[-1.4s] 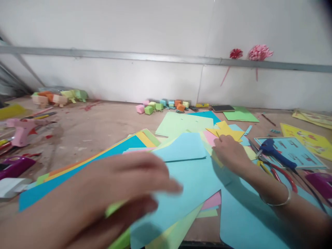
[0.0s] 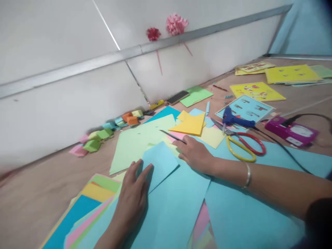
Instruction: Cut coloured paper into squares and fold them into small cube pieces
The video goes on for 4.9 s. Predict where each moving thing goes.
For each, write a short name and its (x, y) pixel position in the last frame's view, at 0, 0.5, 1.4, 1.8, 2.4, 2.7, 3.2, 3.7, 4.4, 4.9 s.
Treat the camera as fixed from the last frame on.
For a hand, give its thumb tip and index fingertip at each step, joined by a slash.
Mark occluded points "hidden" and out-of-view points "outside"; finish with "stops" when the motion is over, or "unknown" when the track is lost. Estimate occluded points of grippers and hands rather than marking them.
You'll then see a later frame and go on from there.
slim metal craft knife: (174, 137) (184, 137) (190, 158) (187, 160) (182, 163) (183, 164) (183, 167) (182, 168) (180, 171) (177, 174)
left hand: (147, 179)/(153, 165) (142, 175)/(138, 162) (145, 179)/(160, 167) (173, 198)/(176, 170) stops
right hand: (183, 153)/(176, 143) (192, 138)/(187, 137) (199, 153)/(194, 155) (200, 154)/(191, 160) (197, 155)/(189, 165) (199, 156)/(190, 165) (199, 160)/(190, 169) (194, 162)/(194, 168) (191, 166)/(194, 168) (186, 171)/(187, 172)

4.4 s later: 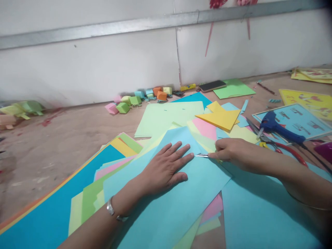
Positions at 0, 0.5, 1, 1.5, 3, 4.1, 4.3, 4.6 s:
slim metal craft knife: (206, 156) (202, 158) (194, 159) (195, 159) (181, 170) (159, 179) (151, 184) (135, 208)
right hand: (213, 156)/(212, 160) (206, 159)/(204, 161) (197, 162)/(197, 165) (199, 161)/(195, 164) (194, 170)/(180, 174) (174, 180)/(156, 185) (162, 186)/(150, 187) (153, 202)/(140, 206)

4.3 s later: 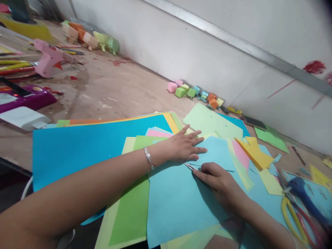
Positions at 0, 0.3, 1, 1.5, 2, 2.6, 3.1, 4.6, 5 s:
light blue creased paper: (214, 154) (214, 154) (233, 146) (229, 172) (222, 153) (220, 177) (209, 174) (209, 159) (211, 159)
slim metal craft knife: (192, 169) (182, 179) (258, 164) (255, 164) stops
left hand: (199, 159)/(206, 151) (199, 158)/(206, 151) (211, 138)/(215, 141) (222, 163)/(226, 169) (224, 163)/(216, 161) (211, 174)/(209, 157) unknown
right hand: (203, 177)/(191, 170) (201, 185)/(187, 181) (263, 160)/(254, 158) (253, 176)/(241, 160) (246, 168)/(239, 162) (248, 173)/(239, 172) (237, 177)/(227, 179) (227, 173)/(227, 163) (228, 173)/(230, 167)

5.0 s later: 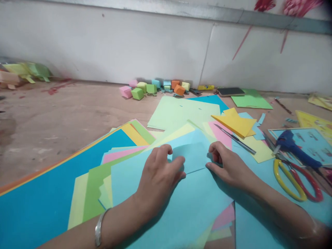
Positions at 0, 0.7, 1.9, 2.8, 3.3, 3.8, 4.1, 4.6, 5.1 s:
light blue creased paper: (190, 154) (189, 154) (185, 156) (186, 152) (184, 156) (189, 153) stops
slim metal craft knife: (234, 139) (234, 139) (234, 139) (231, 132) (216, 158) (213, 164) (210, 168) (208, 170) (207, 174)
left hand: (178, 168)/(180, 163) (175, 170)/(181, 172) (164, 195)/(163, 203) (176, 161)/(180, 148) (173, 159)/(174, 151) (196, 192)/(203, 165) (197, 205)/(203, 166) stops
right hand: (209, 163)/(209, 156) (200, 175)/(189, 170) (204, 173)/(199, 170) (249, 141)/(243, 143) (230, 149)/(222, 154) unknown

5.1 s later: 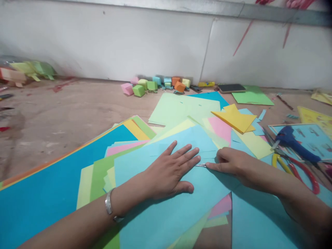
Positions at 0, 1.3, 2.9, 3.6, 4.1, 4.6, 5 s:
light blue creased paper: (188, 147) (188, 147) (188, 147) (185, 150) (180, 150) (181, 142) (192, 165)
slim metal craft knife: (205, 166) (183, 173) (194, 163) (260, 159) stops
light blue rectangular paper offcut: hidden hidden hidden (174, 183) (222, 128) (240, 121) (240, 121)
left hand: (196, 194)/(202, 159) (176, 166)/(187, 158) (177, 167)/(188, 155) (173, 160)/(184, 144) (173, 147)/(175, 138) (173, 156)/(180, 144) (173, 153)/(176, 154)
right hand: (221, 166)/(205, 167) (204, 178)/(186, 170) (213, 172)/(197, 163) (199, 162)/(194, 163) (232, 128)/(229, 124) (216, 138)/(212, 127) (205, 156)/(210, 125)

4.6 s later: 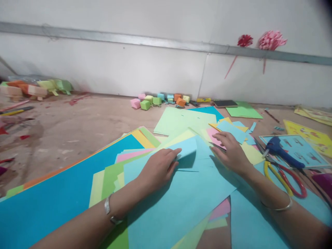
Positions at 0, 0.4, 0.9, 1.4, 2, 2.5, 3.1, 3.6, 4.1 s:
light blue creased paper: (183, 150) (193, 170) (194, 166) (191, 160) (188, 158) (188, 156) (189, 163) (192, 161) (192, 171)
left hand: (176, 162)/(182, 152) (178, 158)/(180, 159) (188, 171)/(184, 156) (183, 156)/(180, 155) (172, 150)/(168, 146) (170, 151)/(172, 147) (181, 170)/(187, 159) (183, 170)/(190, 156) (180, 153)/(174, 139)
right hand: (213, 146)/(210, 136) (205, 161)/(207, 135) (213, 145)/(207, 142) (206, 158)/(204, 142) (210, 154)/(211, 149) (209, 155)/(209, 155) (207, 156)/(206, 145) (209, 152)/(208, 140) (208, 155)/(205, 146)

